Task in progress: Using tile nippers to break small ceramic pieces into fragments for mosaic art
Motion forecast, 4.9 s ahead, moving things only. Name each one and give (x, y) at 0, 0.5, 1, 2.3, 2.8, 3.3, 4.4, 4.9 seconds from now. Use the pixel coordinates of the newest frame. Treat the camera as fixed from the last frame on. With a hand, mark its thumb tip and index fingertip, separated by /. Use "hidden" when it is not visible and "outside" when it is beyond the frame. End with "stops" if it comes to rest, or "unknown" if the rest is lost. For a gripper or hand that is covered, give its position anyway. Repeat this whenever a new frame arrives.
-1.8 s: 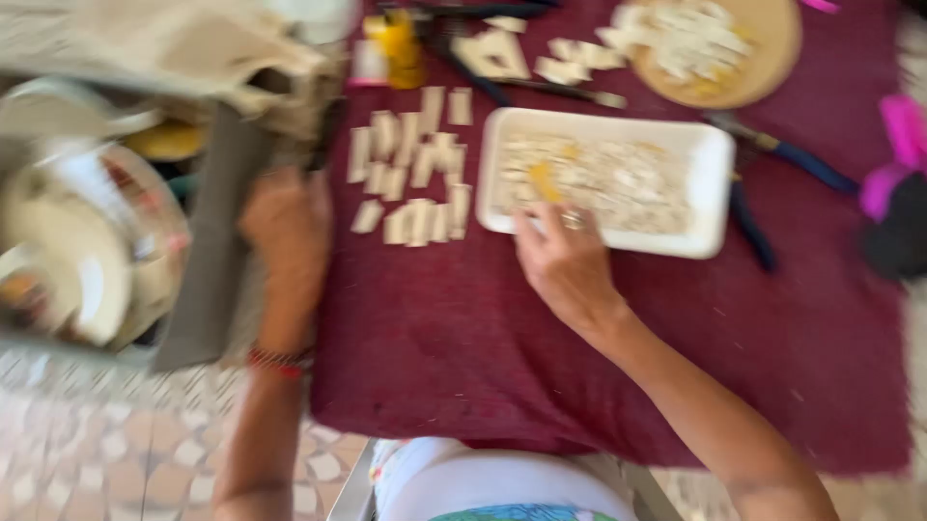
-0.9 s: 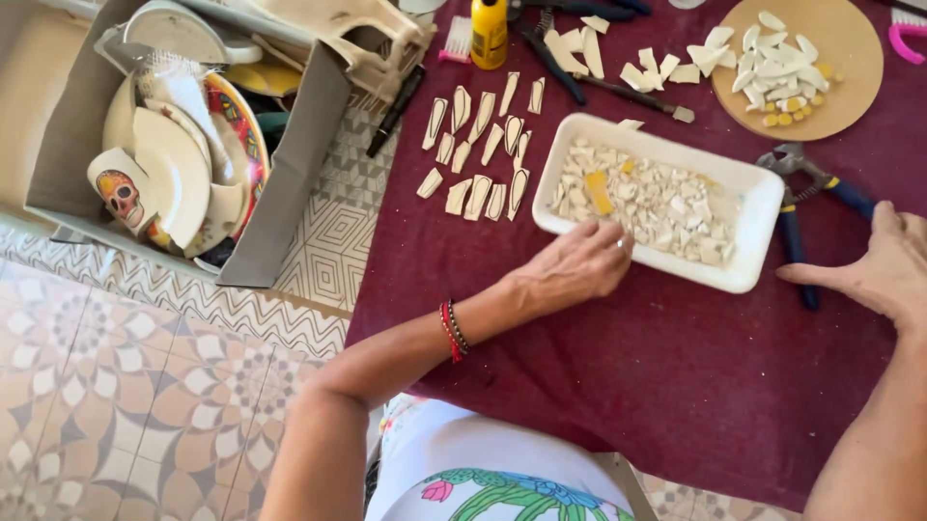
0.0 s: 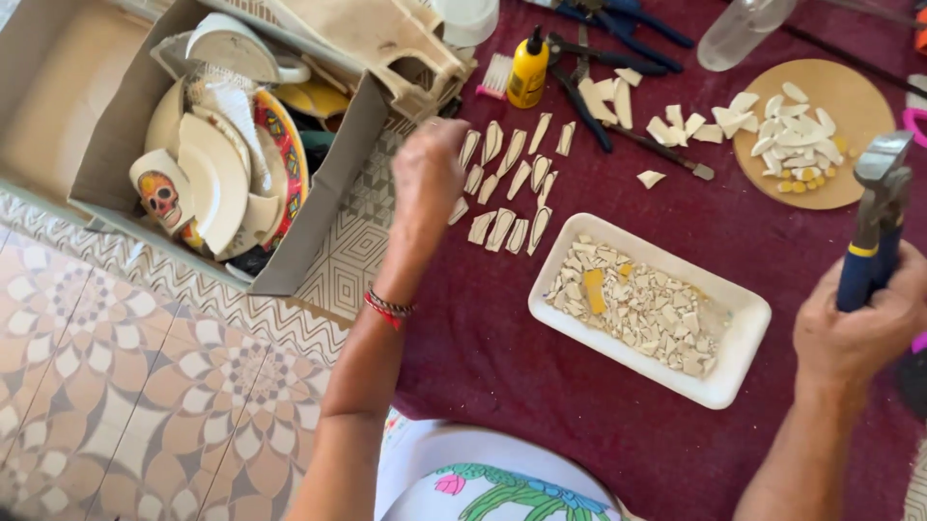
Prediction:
blue and yellow handled tile nippers: (873, 220) (782, 190) (756, 208) (661, 272) (687, 211) (703, 200) (633, 217) (633, 218)
small white ceramic shard: (458, 211) (458, 211) (458, 200) (633, 187) (633, 176) (619, 168) (619, 180) (619, 185)
left hand: (440, 135)/(464, 127) (436, 146)/(448, 132) (463, 217)/(456, 188) (629, 196)/(635, 180) (638, 185)/(646, 160) (623, 178)/(637, 147) (623, 195)/(627, 165) (621, 196)/(629, 169)
right hand: (860, 261)/(880, 246) (762, 233)/(777, 214) (735, 258)/(753, 240) (665, 328)/(697, 315) (683, 276)/(707, 250) (691, 276)/(716, 255) (668, 280)/(698, 253) (670, 283)/(696, 256)

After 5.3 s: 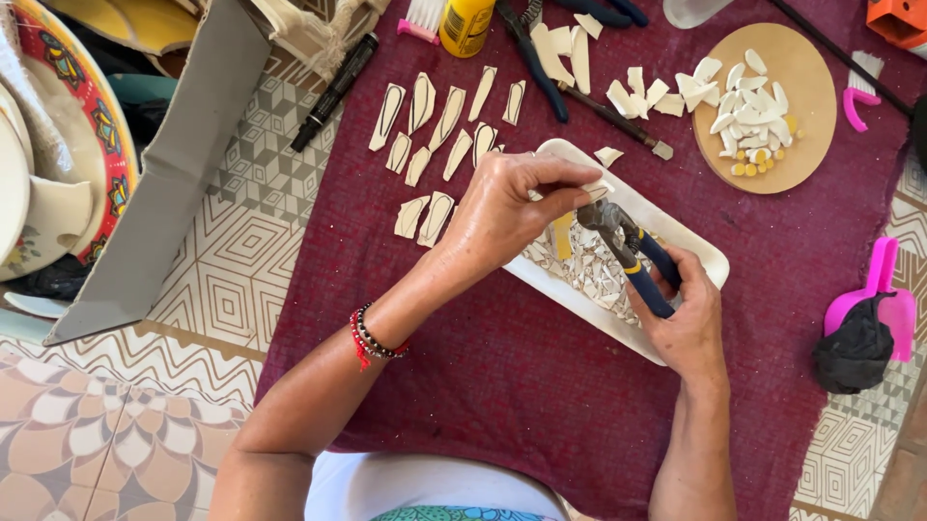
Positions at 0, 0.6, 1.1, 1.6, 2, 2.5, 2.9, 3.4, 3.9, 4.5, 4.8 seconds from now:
small white ceramic shard: (595, 190) (598, 191) (595, 171) (593, 182) (594, 189) (595, 192) (590, 179) (604, 192) (607, 197) stops
left hand: (586, 198)/(602, 175) (589, 201)/(604, 179) (592, 187)/(597, 150) (593, 191)/(600, 166) (594, 196)/(606, 175) (595, 199)/(607, 175) (591, 187)/(597, 157) (595, 200)/(603, 177) (605, 202)/(616, 186) stops
right hand: (627, 284)/(655, 256) (633, 291)/(649, 262) (644, 287)/(654, 261) (643, 296)/(663, 248) stops

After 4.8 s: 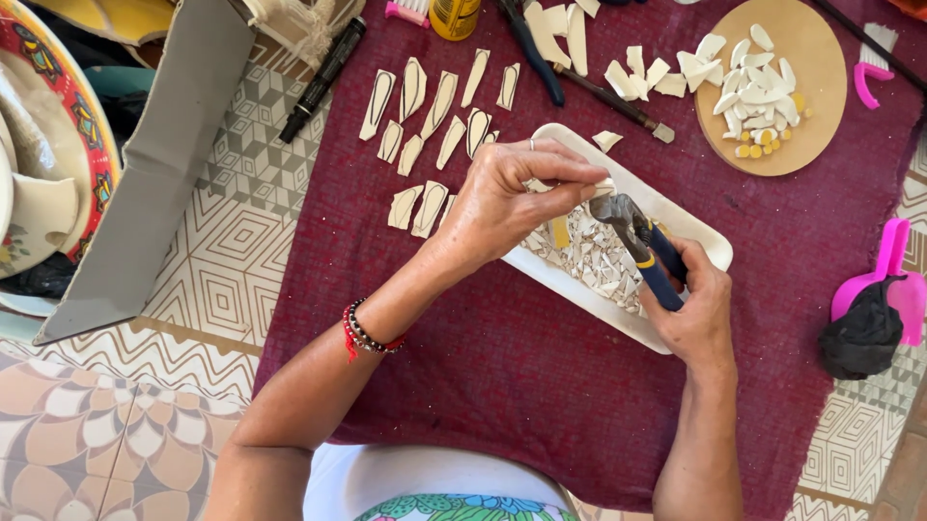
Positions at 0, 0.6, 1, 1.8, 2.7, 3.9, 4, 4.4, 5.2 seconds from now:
blue and yellow handled tile nippers: (637, 245) (647, 237) (642, 237) (642, 239) (643, 242) (643, 242) (643, 242) (642, 242) (697, 227)
small white ceramic shard: (604, 187) (604, 183) (593, 185) (601, 191) (603, 194) (603, 192) (603, 192) (602, 191) (578, 172)
left hand: (597, 192)/(610, 175) (601, 193)/(611, 173) (586, 193)/(595, 175) (593, 197)/(603, 179) (594, 202)/(603, 187) (595, 199)/(601, 179) (595, 198)/(601, 178) (595, 197)/(602, 178) (591, 201)/(582, 132)
right hand: (643, 283)/(652, 249) (653, 276)/(666, 266) (650, 279)/(666, 246) (649, 284)/(668, 241) (649, 285)/(665, 245) (648, 283)/(656, 255) (646, 284)/(655, 254) (644, 277)/(654, 255) (670, 277)/(677, 261)

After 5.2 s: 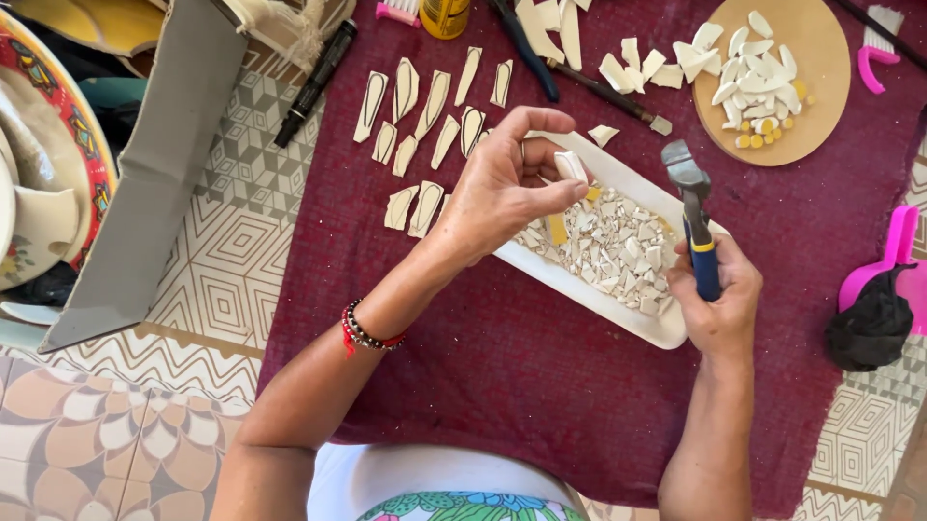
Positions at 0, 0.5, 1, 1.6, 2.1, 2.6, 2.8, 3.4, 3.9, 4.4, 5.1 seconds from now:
blue and yellow handled tile nippers: (697, 220) (662, 226) (639, 232) stops
small white ceramic shard: (571, 168) (575, 170) (595, 180) (601, 183) (601, 181) (602, 182) (602, 183) (597, 176) (596, 186) stops
left hand: (584, 197)/(574, 127) (584, 173)/(603, 142) (590, 185)/(600, 162) (595, 186)/(603, 171) (597, 187)/(603, 168) (595, 186)/(603, 168) (595, 188)/(604, 170) (589, 180)/(595, 165) (594, 187)/(598, 169) (598, 191)/(601, 172) (589, 187)/(597, 169)
right hand: (670, 271)/(677, 254) (654, 274)/(669, 247) (646, 280)/(667, 240) (645, 280)/(661, 243) (646, 277)/(660, 240) (646, 277)/(659, 240) (643, 278)/(655, 244) (645, 277)/(653, 261) (639, 281)/(660, 243) (638, 280)/(655, 243) (639, 278)/(652, 246)

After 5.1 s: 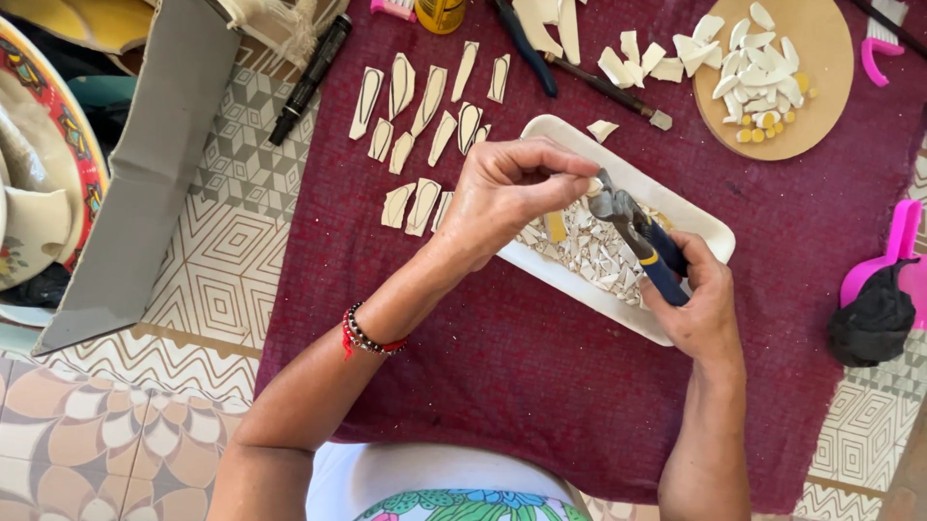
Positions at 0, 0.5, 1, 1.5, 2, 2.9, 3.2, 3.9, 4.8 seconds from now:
small white ceramic shard: (592, 185) (578, 174) (579, 171) (579, 173) (581, 178) (590, 181) stops

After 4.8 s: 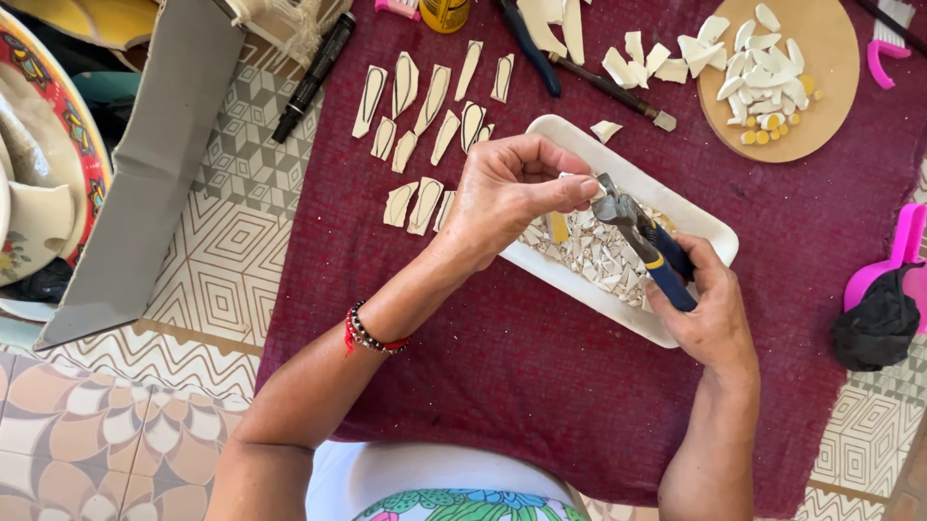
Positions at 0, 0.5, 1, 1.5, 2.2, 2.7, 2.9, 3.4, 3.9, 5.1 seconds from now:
blue and yellow handled tile nippers: (645, 237) (644, 236) (650, 233) (644, 234) (639, 234) (642, 236) (643, 240) (668, 220) (661, 226) (638, 235)
small white ceramic shard: (591, 187) (590, 185) (594, 175) (575, 168) (583, 171) (586, 174) (586, 175) (576, 169) (575, 171) (596, 186)
left hand: (595, 189)/(587, 170) (593, 182)/(584, 167) (590, 176)/(580, 162) (592, 173)/(598, 151) (591, 177)/(590, 154) (598, 184)/(594, 159) (598, 185)/(593, 160) (583, 169)/(601, 123) (585, 178)/(600, 143) (590, 195)/(598, 173)
right hand: (644, 287)/(660, 244) (643, 285)/(659, 245) (650, 282)/(670, 239) (647, 284)/(668, 243) (644, 286)/(666, 243) (643, 284)/(659, 246) (637, 275)/(651, 255) (647, 267)/(667, 256) (647, 274)/(668, 252) (632, 280)/(658, 243)

